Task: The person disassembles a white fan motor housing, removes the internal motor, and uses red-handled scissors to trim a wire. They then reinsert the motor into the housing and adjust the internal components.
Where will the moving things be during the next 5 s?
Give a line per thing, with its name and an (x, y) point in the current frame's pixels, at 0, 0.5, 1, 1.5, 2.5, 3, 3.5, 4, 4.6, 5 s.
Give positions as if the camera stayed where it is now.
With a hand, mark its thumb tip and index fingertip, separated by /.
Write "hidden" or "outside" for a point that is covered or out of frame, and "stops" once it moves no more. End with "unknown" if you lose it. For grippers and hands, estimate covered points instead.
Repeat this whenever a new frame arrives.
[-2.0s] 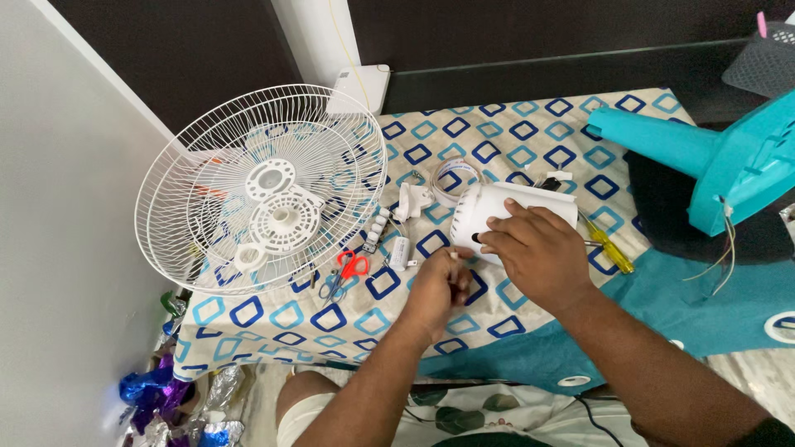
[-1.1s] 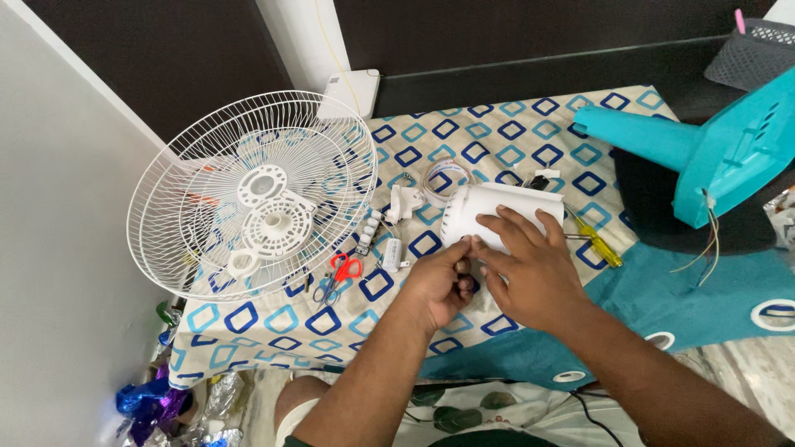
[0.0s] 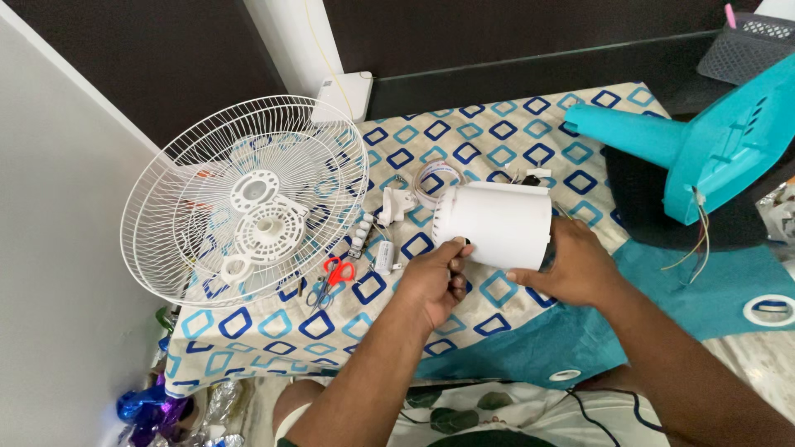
small white oscillation knob: hidden hidden (444, 244) (457, 242) stops
left hand: (457, 240)/(469, 252) (465, 221)/(474, 236) (438, 230)/(460, 240) (460, 236)/(470, 242) (459, 230)/(457, 241) (465, 241)/(461, 241) (467, 240)/(460, 243) (454, 238)/(468, 241) (461, 232)/(465, 240) (454, 236)/(466, 239)
right hand: (514, 280)/(536, 231) (507, 242)/(526, 224) (515, 231)/(529, 226) (514, 238)/(526, 232) stops

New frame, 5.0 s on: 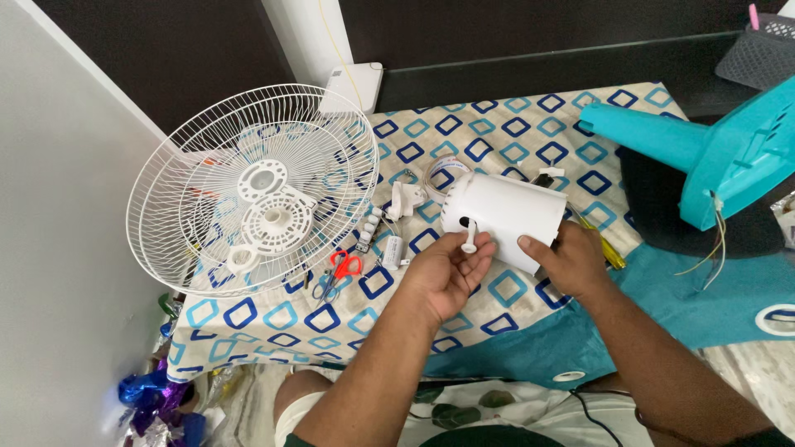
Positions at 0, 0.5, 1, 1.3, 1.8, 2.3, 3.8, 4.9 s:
small white oscillation knob: (470, 237) (471, 241) (475, 240) (475, 242) (471, 241) (473, 242) (473, 238) (485, 250)
left hand: (462, 235)/(474, 238) (474, 233)/(479, 235) (467, 237)/(481, 236) (476, 232)/(475, 234) (470, 230)/(463, 230) (475, 230)/(471, 232) (458, 222)/(451, 224) (480, 254)/(480, 230)
right hand: (520, 240)/(531, 231) (520, 241)/(535, 233) (521, 241)/(537, 233) (520, 242)/(537, 237) (519, 243)/(539, 239) (522, 243)/(534, 235) (523, 238)/(536, 225) (534, 239)/(534, 210)

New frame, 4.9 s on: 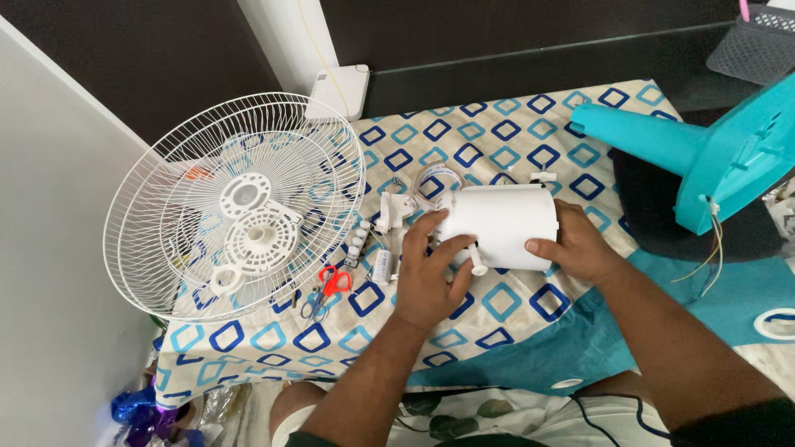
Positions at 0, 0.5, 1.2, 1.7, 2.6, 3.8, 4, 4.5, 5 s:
white fan motor housing: (497, 227) (498, 224) (499, 223) (506, 215) (507, 216) stops
small white oscillation knob: (476, 261) (479, 258) (480, 240) (527, 227) (529, 247) (530, 252) (515, 251) (507, 255) (505, 255)
left hand: (472, 265)/(470, 240) (470, 253)/(470, 240) (476, 256)/(473, 249) (499, 251)/(493, 235) (497, 253)/(493, 241) stops
right hand: (527, 245)/(526, 213) (552, 220)/(562, 192) (480, 259)/(490, 252) (523, 236)/(528, 219) (497, 247)/(498, 252) (527, 262)/(525, 245) (519, 263)/(515, 244) (499, 270)/(518, 284) (514, 259)/(505, 271)

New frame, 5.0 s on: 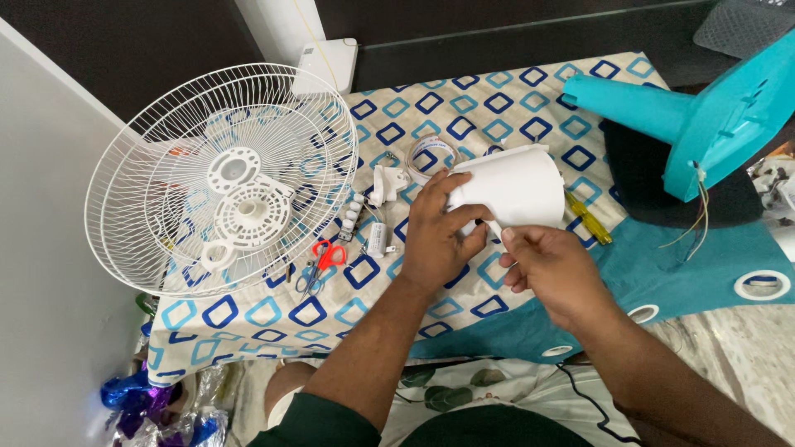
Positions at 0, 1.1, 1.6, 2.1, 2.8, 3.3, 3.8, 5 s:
right hand: (506, 233)/(497, 246) (510, 240)/(510, 239) (508, 238)/(501, 256) (501, 255)/(507, 238) (499, 253)/(511, 235) (506, 236)/(497, 254) (502, 257)/(527, 225) (508, 237)/(494, 258)

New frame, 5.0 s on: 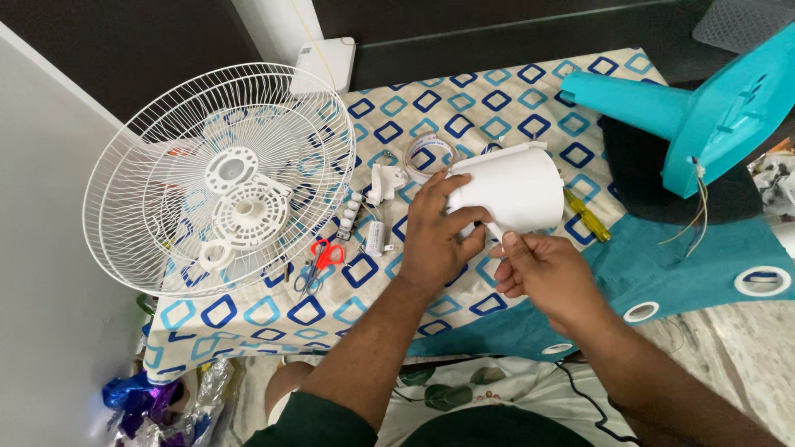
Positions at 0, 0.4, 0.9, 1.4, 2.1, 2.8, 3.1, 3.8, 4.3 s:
small white oscillation knob: (497, 232) (501, 235) (497, 235) (505, 232) (513, 220) (521, 207) (523, 211) stops
left hand: (481, 232)/(484, 218) (483, 232)/(485, 218) (484, 233)/(485, 219) (483, 233)/(486, 219) (482, 232)/(484, 219) (465, 247)/(461, 196) (365, 282)/(358, 267) (299, 292)/(293, 289) (316, 289)/(308, 289)
right hand: (506, 236)/(492, 257) (496, 250)/(511, 236) (507, 241)/(489, 261) (502, 245)/(517, 234) (521, 217)/(510, 253) (488, 225)/(507, 226) (487, 229)/(506, 226) stops

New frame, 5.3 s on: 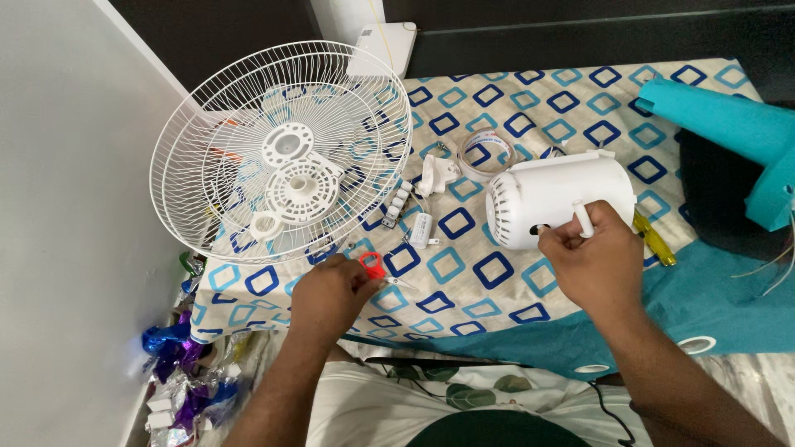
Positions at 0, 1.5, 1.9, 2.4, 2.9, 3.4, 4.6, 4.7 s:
small white oscillation knob: (583, 219) (586, 212) (591, 209) stops
red-handled scissors: (373, 268) (476, 243) (490, 229) (508, 227) stops
left hand: (380, 285)/(363, 284) (463, 255)/(459, 239) (468, 248)/(463, 222) (480, 241)/(484, 216) (481, 230)/(478, 221) (483, 236)/(483, 229) (484, 228)/(483, 224) (485, 228)/(484, 226)
right hand: (544, 233)/(564, 235) (544, 226)/(562, 228) (551, 226)/(566, 222) stops

